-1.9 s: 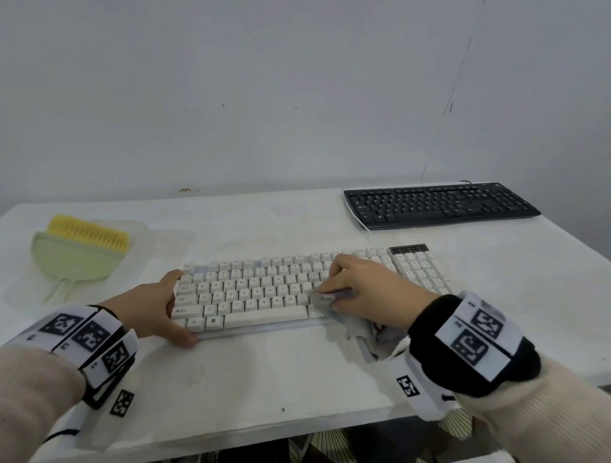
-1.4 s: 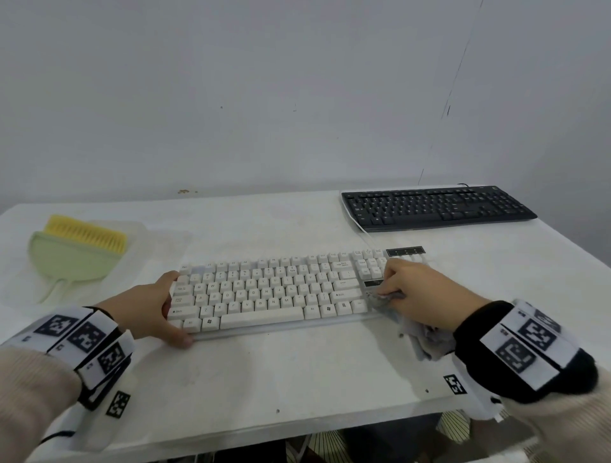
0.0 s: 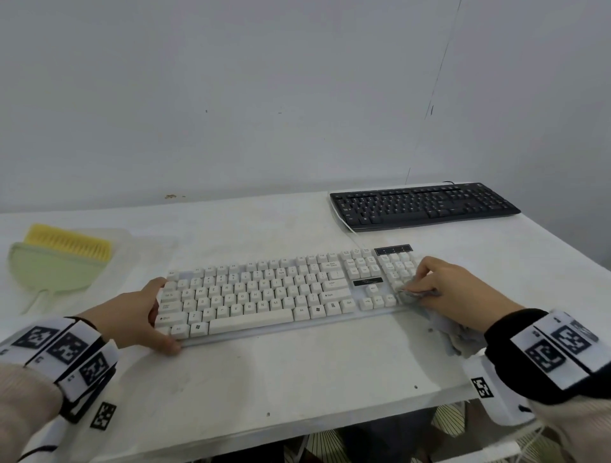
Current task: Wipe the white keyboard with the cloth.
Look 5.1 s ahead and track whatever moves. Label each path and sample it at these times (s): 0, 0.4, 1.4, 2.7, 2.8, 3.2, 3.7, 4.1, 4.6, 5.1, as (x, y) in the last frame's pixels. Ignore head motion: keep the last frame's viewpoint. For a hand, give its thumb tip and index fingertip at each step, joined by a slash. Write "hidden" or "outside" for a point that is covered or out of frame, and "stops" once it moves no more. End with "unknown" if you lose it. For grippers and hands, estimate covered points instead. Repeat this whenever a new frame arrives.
grey cloth: (441, 321) (437, 317) (456, 305) (170, 325) (175, 326) (250, 314) (352, 305) (403, 294) (439, 290) (188, 318)
left hand: (185, 350)/(164, 277) (186, 348)/(165, 277) (185, 350)/(166, 277) (176, 346)/(173, 285) (173, 348)/(172, 286) (172, 349)/(168, 277) (173, 354)/(166, 280) (170, 357)/(168, 277) (174, 351)/(167, 278) (175, 349)/(168, 277)
right hand: (410, 295)/(412, 297) (408, 296)/(396, 284) (432, 285)/(424, 281) (183, 333)/(189, 336) (190, 334)/(194, 332) (266, 327)/(260, 308) (383, 354)/(364, 281) (453, 351)/(419, 281) (440, 294)/(433, 247) (207, 317)/(194, 284)

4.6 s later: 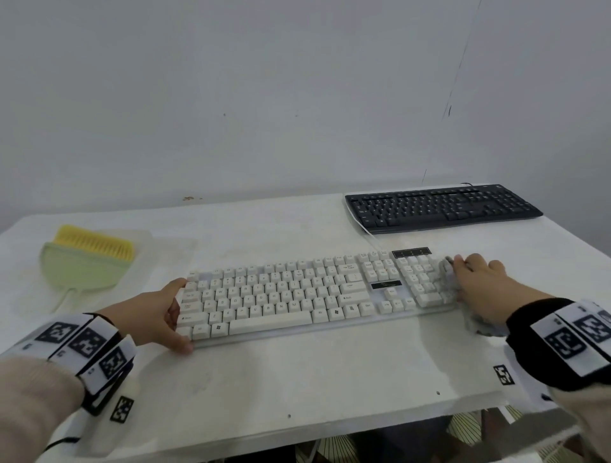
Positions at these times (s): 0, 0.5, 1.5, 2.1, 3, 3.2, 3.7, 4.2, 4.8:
grey cloth: (460, 294) (209, 318) (364, 305) (407, 299) (365, 260) (249, 260) (178, 291) (173, 329) (179, 292)
left hand: (195, 351)/(187, 278) (196, 349)/(188, 278) (195, 349)/(187, 278) (196, 350)/(186, 279) (199, 348)/(188, 280) (198, 351)/(179, 285) (197, 347)/(167, 303) (196, 349)/(172, 317) (186, 346)/(155, 312)
right hand: (462, 298)/(453, 250) (228, 318)/(215, 285) (386, 321)/(355, 267) (472, 343)/(424, 274) (368, 257)/(345, 232) (252, 255)/(237, 246) (174, 281)/(178, 281) (175, 323)/(169, 317) (173, 292)/(189, 292)

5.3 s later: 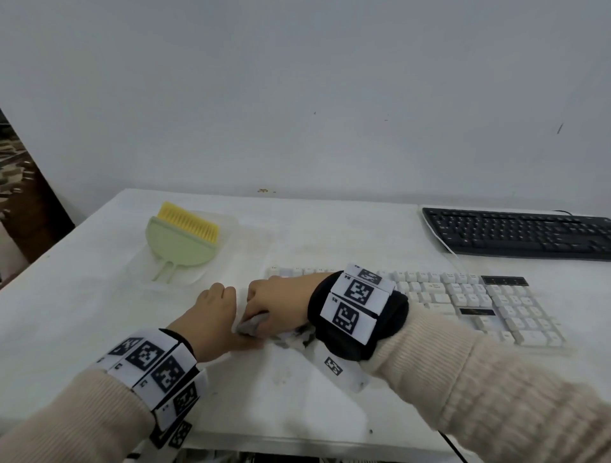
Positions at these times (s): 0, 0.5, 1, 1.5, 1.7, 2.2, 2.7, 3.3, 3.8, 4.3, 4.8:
grey cloth: (263, 329) (270, 362) (331, 338) (377, 339) (378, 329) (309, 294) (204, 243) (206, 245) (182, 255) (181, 268) (128, 280)
green dustpan with yellow brush: (181, 239) (181, 239) (181, 239) (181, 239) (181, 239) (181, 239) (181, 239) (177, 235) (150, 196) (167, 212) (194, 236)
left hand: (273, 334)/(240, 307) (254, 382)/(248, 326) (336, 315)/(302, 313) (348, 287)/(339, 279) (350, 274)/(343, 267) (246, 248)/(249, 243) (158, 232)/(157, 221) (152, 219)/(168, 214) (120, 173)/(134, 170) (140, 187)/(150, 184) (172, 221)/(178, 210)
right hand: (244, 326)/(256, 332) (277, 358)/(247, 359) (332, 355)/(302, 290) (378, 283)/(362, 283) (378, 291)/(375, 285) (296, 267)/(294, 237) (202, 227)/(200, 205) (212, 227)/(206, 215) (185, 239)/(192, 229) (200, 253)/(202, 254) (195, 256)/(223, 248)

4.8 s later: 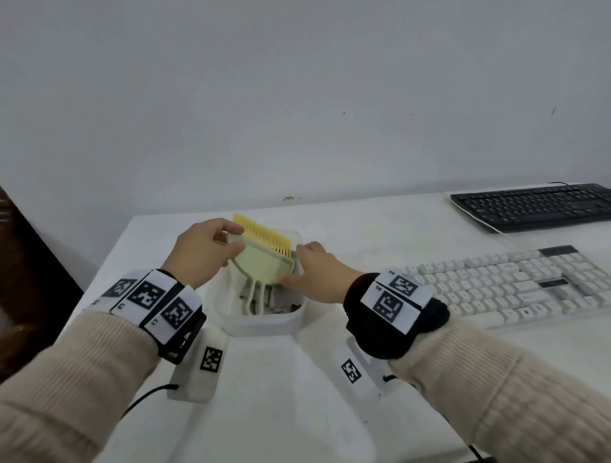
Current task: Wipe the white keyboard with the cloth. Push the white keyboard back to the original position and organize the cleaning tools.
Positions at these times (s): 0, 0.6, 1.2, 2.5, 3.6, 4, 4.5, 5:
white keyboard: (494, 289) (494, 289) (494, 289) (494, 289) (465, 292) (425, 281) (400, 262) (383, 245)
green dustpan with yellow brush: (262, 256) (198, 278) stops
clear plastic tray: (262, 290) (255, 286) (201, 300) (179, 302) stops
left hand: (241, 243)/(243, 231) (248, 332)/(225, 243) (188, 370)/(180, 262) (422, 310)/(366, 262) (383, 353)/(327, 293) (335, 337)/(293, 284) (306, 313)/(281, 277) (299, 286)/(272, 255)
right hand: (279, 277)/(297, 264) (260, 318)/(292, 255) (208, 342)/(243, 267) (557, 272)/(562, 238) (577, 305)/(561, 278) (531, 291)/(518, 265) (498, 271)/(488, 243) (473, 253)/(473, 230)

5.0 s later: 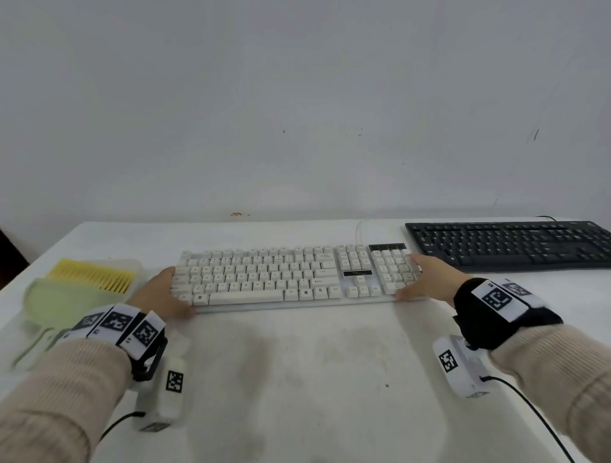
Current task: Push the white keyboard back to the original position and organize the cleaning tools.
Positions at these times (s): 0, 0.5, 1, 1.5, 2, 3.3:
white keyboard: (297, 276) (297, 257) (298, 249) stops
clear plastic tray: (71, 318) (71, 318) (71, 318) (71, 318) (71, 318) (105, 302)
left hand: (192, 313)/(178, 276) (203, 288)/(187, 257) (204, 278)/(195, 253) (216, 283)/(196, 257) (163, 358)/(145, 316) (21, 345)/(58, 278)
right hand: (396, 294)/(410, 267) (388, 275)/(400, 254) (386, 269)/(396, 255) (361, 280)/(379, 246) (261, 344)/(278, 293) (59, 337)/(99, 282)

